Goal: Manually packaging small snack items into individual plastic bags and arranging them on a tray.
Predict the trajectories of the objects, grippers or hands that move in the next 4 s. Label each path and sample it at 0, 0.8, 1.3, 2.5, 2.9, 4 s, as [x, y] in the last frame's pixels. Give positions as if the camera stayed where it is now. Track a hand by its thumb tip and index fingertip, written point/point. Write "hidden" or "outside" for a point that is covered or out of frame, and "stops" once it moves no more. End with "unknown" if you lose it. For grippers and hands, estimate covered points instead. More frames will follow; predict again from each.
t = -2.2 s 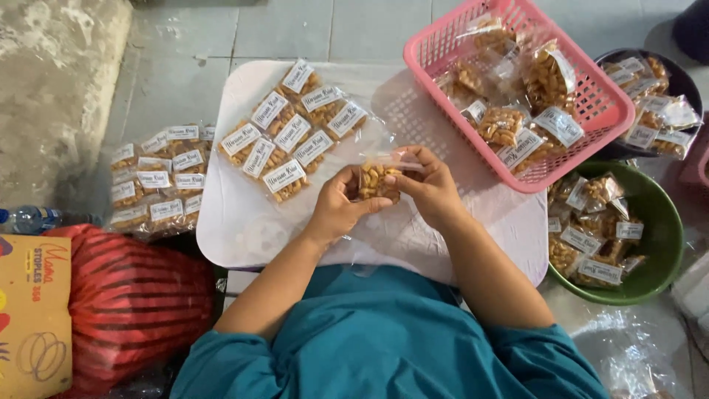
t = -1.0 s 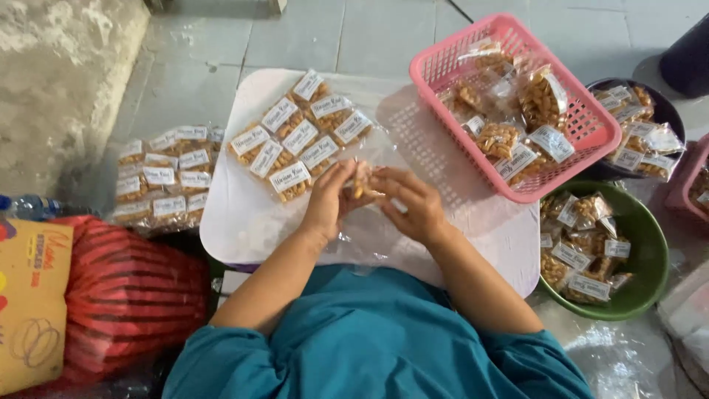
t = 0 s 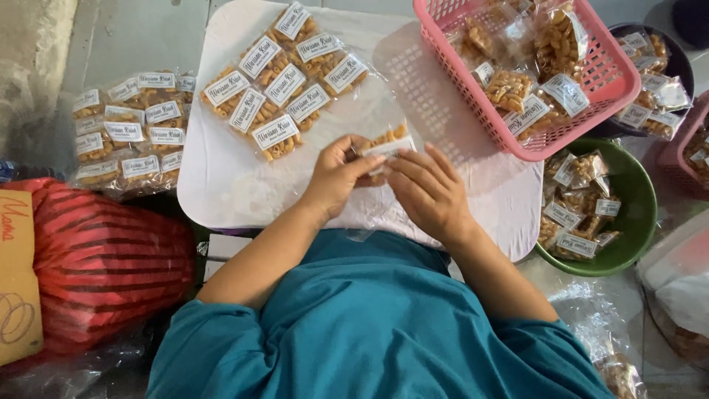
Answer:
small labelled snack packet: [385, 149] [418, 157] [398, 193] [422, 180] [398, 152] [377, 102]
left hand: [383, 156]/[371, 149] [372, 145]/[389, 152] [385, 178]/[389, 175] [387, 163]/[397, 142] [389, 146]/[399, 125] [384, 117]/[377, 79]
right hand: [392, 177]/[384, 171] [421, 174]/[418, 177] [458, 170]/[457, 159] [439, 186]/[435, 187] [413, 164]/[406, 163] [384, 159]/[378, 148]

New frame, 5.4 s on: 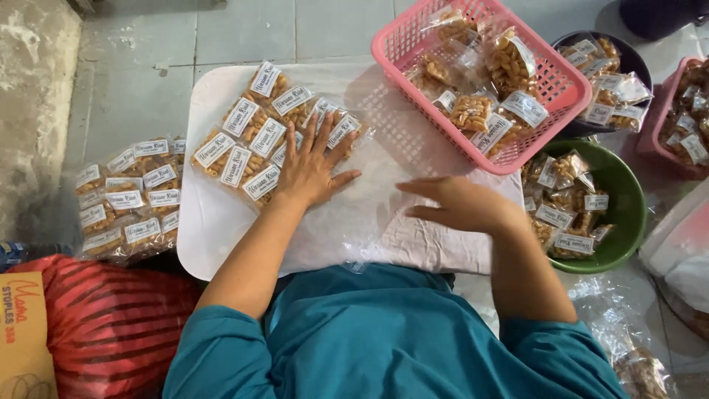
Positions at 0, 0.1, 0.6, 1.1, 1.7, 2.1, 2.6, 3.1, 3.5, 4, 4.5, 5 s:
small labelled snack packet: hidden hidden hidden hidden hidden hidden hidden hidden [467, 7] [372, 105] [334, 138] [355, 157]
left hand: [359, 173]/[354, 133] [360, 173]/[354, 133] [361, 173]/[354, 136] [361, 170]/[351, 137] [354, 170]/[348, 129] [353, 168]/[349, 128] [354, 167]/[348, 129] [354, 165]/[349, 126] [357, 162]/[354, 122] [372, 145]/[359, 113] [334, 141]/[333, 136] [356, 168]/[346, 160]
right hand: [413, 216]/[407, 194] [437, 200]/[423, 181] [427, 96]/[428, 88] [424, 90]/[427, 70] [474, 49]/[465, 53] [473, 11]/outside [481, 19]/[484, 12] [440, 61]/[447, 27] [490, 1]/outside [395, 106]/[391, 113] [358, 164]/[355, 145] [377, 149]/[378, 130]

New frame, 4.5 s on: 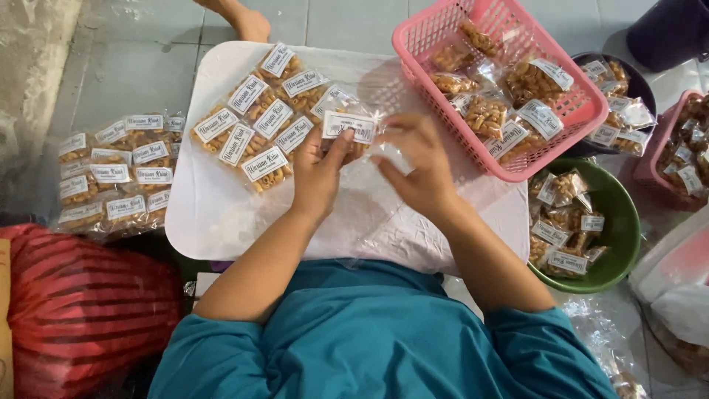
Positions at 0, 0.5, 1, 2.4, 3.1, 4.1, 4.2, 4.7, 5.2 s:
small labelled snack packet: [350, 129] [368, 151] [368, 155] [352, 173] [372, 148] [328, 192] [327, 188] [321, 168] [316, 148]
left hand: [349, 131]/[349, 127] [368, 162]/[358, 153] [364, 154]/[361, 149] [347, 169]/[336, 136] [348, 183]/[349, 171] [335, 159]/[350, 145] [340, 166]/[354, 146] [343, 168]/[351, 139] [321, 146]/[324, 115]
right hand: [373, 157]/[373, 138] [390, 145]/[392, 126] [379, 159]/[394, 133] [368, 170]/[360, 157] [395, 151]/[394, 145] [335, 189]/[338, 198] [334, 186]/[341, 194] [336, 174]/[342, 183] [326, 170]/[319, 161]

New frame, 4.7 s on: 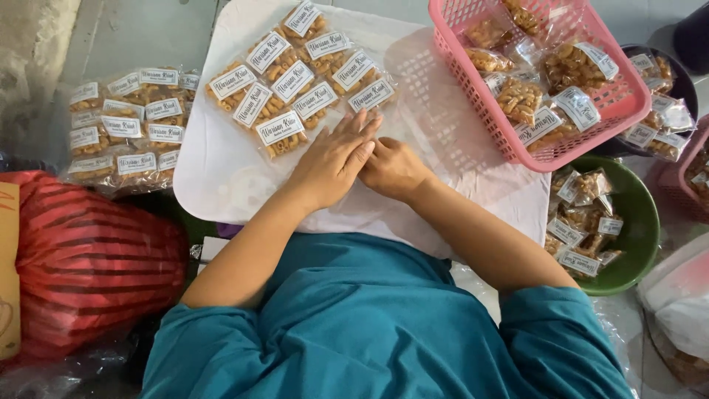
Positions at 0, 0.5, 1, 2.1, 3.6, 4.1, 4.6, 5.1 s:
small labelled snack packet: [356, 141] [353, 119] [342, 113] stops
small labelled snack packet: [487, 31] [487, 31] [487, 31] [489, 33] [396, 137] [395, 135] [391, 134] [389, 138]
left hand: [371, 144]/[382, 115] [349, 119]/[355, 86] [345, 140]/[349, 112] [363, 151]/[360, 110] [403, 163]/[387, 149] [395, 168]/[386, 149] [394, 170]/[377, 154] [387, 151]/[381, 134]
right hand: [360, 151]/[365, 161] [352, 145]/[346, 135] [352, 152]/[348, 135] [511, 49]/[505, 42] [412, 133]/[429, 79] [412, 141]/[434, 78] [407, 145]/[434, 74] [393, 155]/[417, 83]

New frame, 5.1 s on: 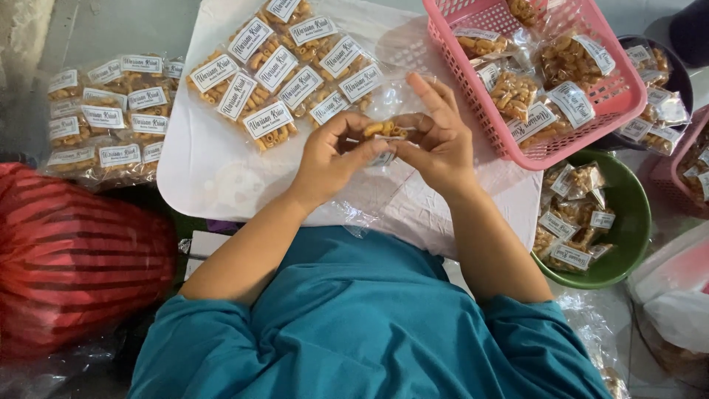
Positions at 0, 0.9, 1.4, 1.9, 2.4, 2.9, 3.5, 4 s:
small labelled snack packet: [383, 135] [378, 137] [364, 126] [364, 138] [366, 144] [367, 156] [388, 167] [378, 173]
left hand: [381, 149]/[376, 132] [380, 140]/[367, 129] [381, 142]/[368, 112] [351, 139]/[354, 107] [371, 132]/[363, 117] [370, 129]/[370, 132] [377, 154]/[378, 150] [380, 153]/[379, 147]
right hand: [387, 152]/[413, 79] [368, 152]/[385, 128] [361, 158]/[369, 121] [374, 148]/[378, 125] [371, 156]/[378, 137] [378, 146]/[381, 136] [396, 121]/[384, 111] [393, 129]/[380, 116]

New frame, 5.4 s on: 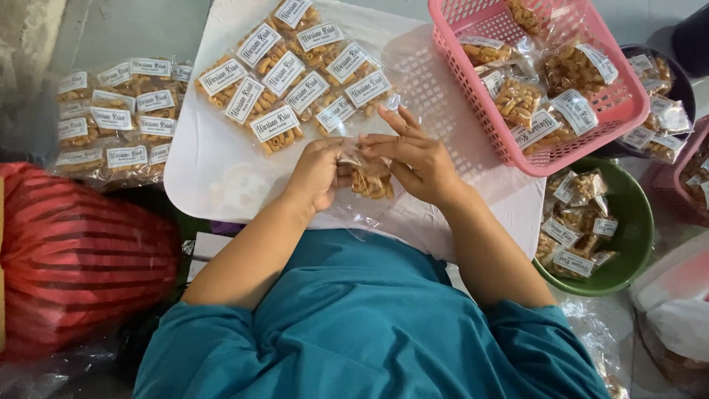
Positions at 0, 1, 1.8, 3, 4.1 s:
small labelled snack packet: [371, 174] [381, 134] [354, 158] [382, 184] hidden
left hand: [355, 145]/[358, 147] [351, 132]/[359, 136] [358, 151]/[353, 157] [362, 175]/[368, 146] [359, 173]/[365, 132]
right hand: [389, 151]/[363, 153] [376, 141]/[387, 126] [375, 161]/[363, 165] [388, 197]/[385, 199] [341, 171]/[351, 180]

